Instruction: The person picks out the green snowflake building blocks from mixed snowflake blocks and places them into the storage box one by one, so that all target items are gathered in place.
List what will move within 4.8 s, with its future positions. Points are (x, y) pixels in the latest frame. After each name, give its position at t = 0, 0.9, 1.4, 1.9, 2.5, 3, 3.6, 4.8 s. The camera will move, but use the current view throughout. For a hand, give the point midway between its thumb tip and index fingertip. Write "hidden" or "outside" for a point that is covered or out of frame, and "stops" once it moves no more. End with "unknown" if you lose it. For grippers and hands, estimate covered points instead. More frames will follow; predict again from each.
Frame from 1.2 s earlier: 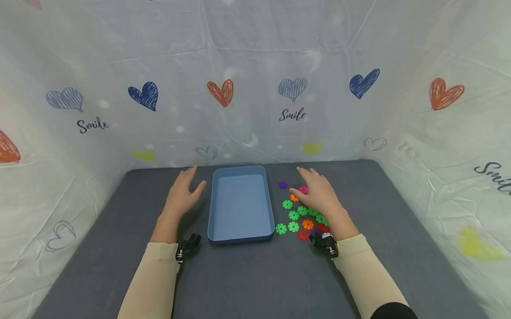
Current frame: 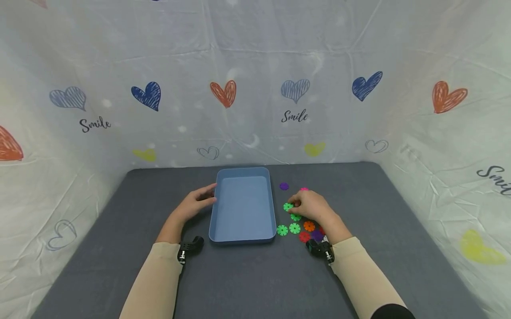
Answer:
green snowflake block: (287, 206) (274, 193) (254, 201) (238, 213) (224, 236) stops
right hand: (286, 209) (272, 195) (252, 203) (236, 214) (221, 236) (220, 237) (250, 200) (314, 200)

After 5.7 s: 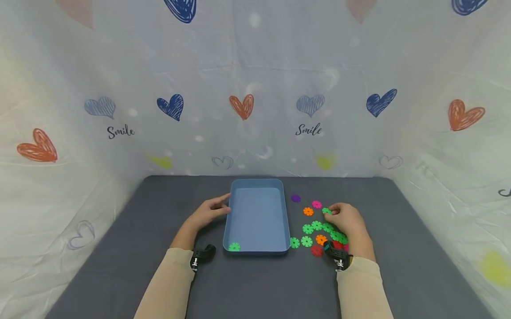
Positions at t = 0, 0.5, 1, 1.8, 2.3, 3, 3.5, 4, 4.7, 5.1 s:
green snowflake block: (327, 211) (320, 193) (278, 191) (239, 233) (235, 235) stops
green snowflake block: (316, 225) (316, 225) (316, 225) (316, 225) (316, 225) (316, 225) (316, 225) (316, 225) (317, 223) (317, 215)
right hand: (326, 213) (319, 195) (277, 191) (236, 231) (233, 234) (264, 206) (294, 201) (314, 214) (316, 225) (317, 216)

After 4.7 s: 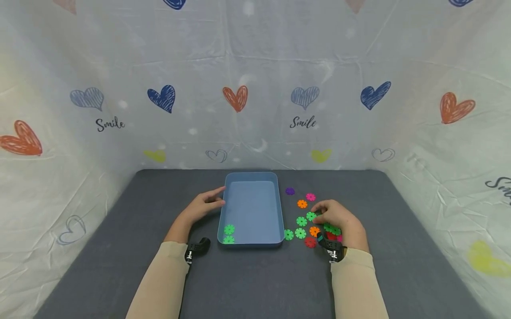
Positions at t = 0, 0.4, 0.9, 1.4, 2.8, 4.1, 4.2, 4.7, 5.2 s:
green snowflake block: (311, 216) (311, 208) (294, 189) (269, 187) (230, 217) stops
green snowflake block: (289, 235) (289, 235) (289, 235) (289, 235) (289, 235) (289, 235) (289, 234) (290, 235) (295, 216)
right hand: (310, 218) (311, 209) (296, 185) (271, 184) (229, 216) (287, 234) (287, 235) (293, 236) (296, 221)

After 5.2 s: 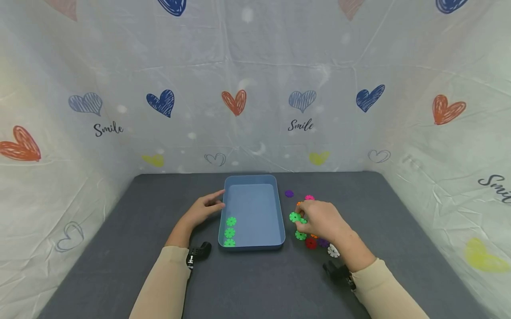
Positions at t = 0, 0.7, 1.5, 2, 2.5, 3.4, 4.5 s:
green snowflake block: (295, 217) (261, 201) (233, 207) stops
right hand: (296, 222) (262, 204) (233, 210) (231, 213) (232, 205) (286, 211) (301, 220)

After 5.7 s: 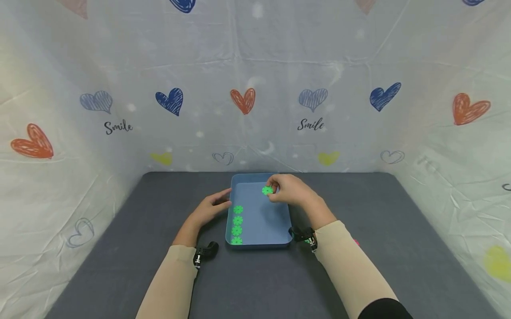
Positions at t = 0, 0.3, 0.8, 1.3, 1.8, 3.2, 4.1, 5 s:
green snowflake block: (267, 191) (255, 189) (240, 193) (239, 201) stops
green snowflake block: (330, 223) (330, 223) (330, 223) (330, 223) (330, 223) (331, 221) (326, 221) (303, 196)
right hand: (266, 192) (253, 191) (239, 194) (237, 200) (248, 193) (330, 224) (326, 223) (302, 193)

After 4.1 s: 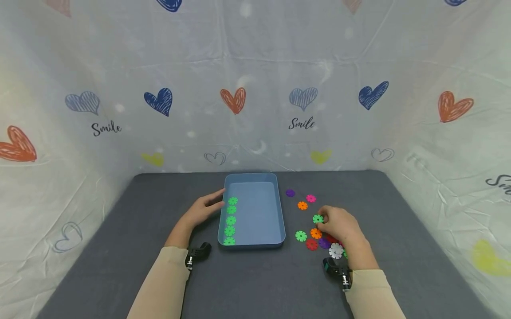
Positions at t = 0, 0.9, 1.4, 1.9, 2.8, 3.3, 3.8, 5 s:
green snowflake block: (318, 219) (295, 195) (272, 201) (252, 218) (245, 238) stops
right hand: (318, 222) (294, 192) (269, 202) (250, 219) (243, 238) (245, 229) (282, 216) (300, 230)

